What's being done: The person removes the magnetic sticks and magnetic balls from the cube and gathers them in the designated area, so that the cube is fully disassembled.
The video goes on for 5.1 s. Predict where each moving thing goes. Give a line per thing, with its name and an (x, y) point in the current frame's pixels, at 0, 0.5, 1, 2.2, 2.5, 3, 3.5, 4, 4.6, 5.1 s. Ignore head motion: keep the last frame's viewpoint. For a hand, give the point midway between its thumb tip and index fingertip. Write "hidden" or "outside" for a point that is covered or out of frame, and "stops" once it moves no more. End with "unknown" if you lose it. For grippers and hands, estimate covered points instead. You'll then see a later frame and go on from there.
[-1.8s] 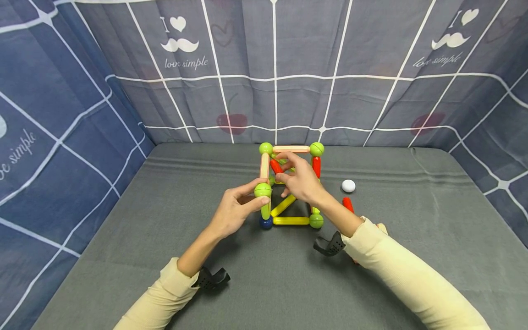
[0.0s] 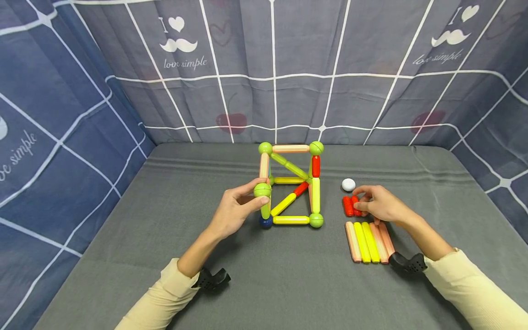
short red magnetic stick: (316, 166) (316, 166) (316, 166) (319, 166) (321, 166) (330, 164) (354, 183) (365, 203) stops
right hand: (353, 202) (352, 198) (318, 170) (317, 163) (320, 161) (328, 158) (351, 179) (361, 200) (360, 202) (336, 194)

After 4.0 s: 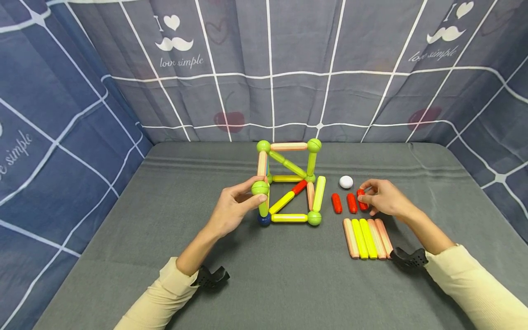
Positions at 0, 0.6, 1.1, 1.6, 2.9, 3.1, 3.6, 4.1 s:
long light green magnetic stick: (319, 193) (319, 193) (319, 193) (316, 193) (366, 209) (382, 219) (395, 235) (394, 238)
right hand: (359, 197) (358, 198) (333, 191) (316, 199) (364, 202) (379, 211) (388, 227) (386, 228)

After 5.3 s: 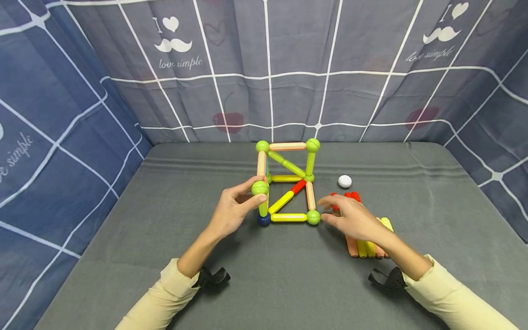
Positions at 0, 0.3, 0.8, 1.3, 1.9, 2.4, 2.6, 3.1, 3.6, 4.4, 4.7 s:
magnetic stick-and-ball cube frame: (287, 183) (286, 185) (277, 199) (278, 199) (275, 210) (280, 212) stops
green magnetic ball: (260, 189) (262, 193) (282, 215) (286, 217) (308, 217) (316, 215) (317, 216) (325, 212) (325, 213) (356, 197) (369, 181)
long light green magnetic stick: (263, 207) (264, 212) (279, 234) (283, 234) (304, 234) (315, 229) stops
long peach magnetic stick: (261, 165) (261, 168) (260, 195) (263, 197) (275, 215) (283, 216) stops
short blue magnetic stick: hidden hidden (248, 192) (253, 198) (261, 223) (269, 227) stops
long peach magnetic stick: hidden hidden (269, 229) (268, 223) (284, 235) (293, 236) stops
left hand: (263, 188) (266, 192) (268, 202) (243, 178) (252, 213) (258, 214) stops
right hand: (320, 214) (310, 217) (311, 215) (312, 214) (303, 199) (306, 201) (306, 219) (317, 216) (316, 214) (352, 194) (366, 178)

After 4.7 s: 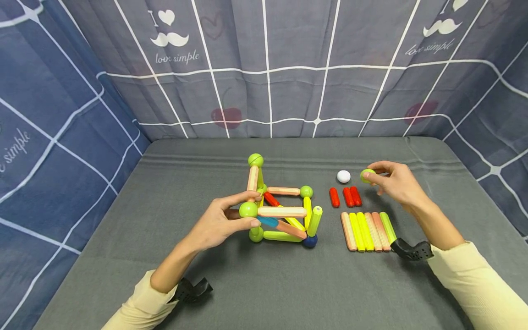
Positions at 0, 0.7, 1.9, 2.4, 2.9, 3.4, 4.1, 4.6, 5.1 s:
long light green magnetic stick: (314, 221) (314, 221) (313, 221) (315, 215) (328, 217) (358, 216) (404, 225) (397, 230) (397, 229)
right hand: (365, 173) (355, 174) (308, 231) (310, 226) (322, 224) (354, 208) (397, 217) (393, 221) (395, 214)

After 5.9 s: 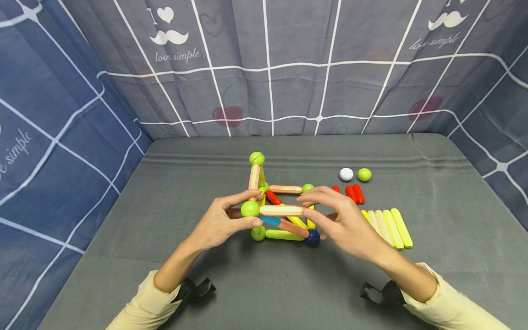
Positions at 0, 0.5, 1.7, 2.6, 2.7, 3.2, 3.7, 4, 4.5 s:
long peach magnetic stick: (284, 210) (284, 215) (313, 222) (416, 222) (416, 223) (408, 226) stops
right hand: (298, 212) (289, 222) (308, 222) (408, 211) (410, 211) (403, 215) (400, 211) (359, 213) (286, 225)

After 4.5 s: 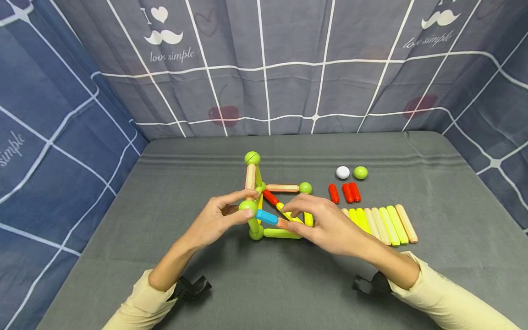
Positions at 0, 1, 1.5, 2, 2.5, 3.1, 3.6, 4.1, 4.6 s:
short blue magnetic stick: (266, 217) (270, 215) (278, 203) (285, 200) (316, 188) (360, 186) (363, 190) stops
right hand: (283, 223) (262, 219) (269, 205) (277, 200) (314, 190) (359, 181) (362, 183) (361, 186) (350, 190)

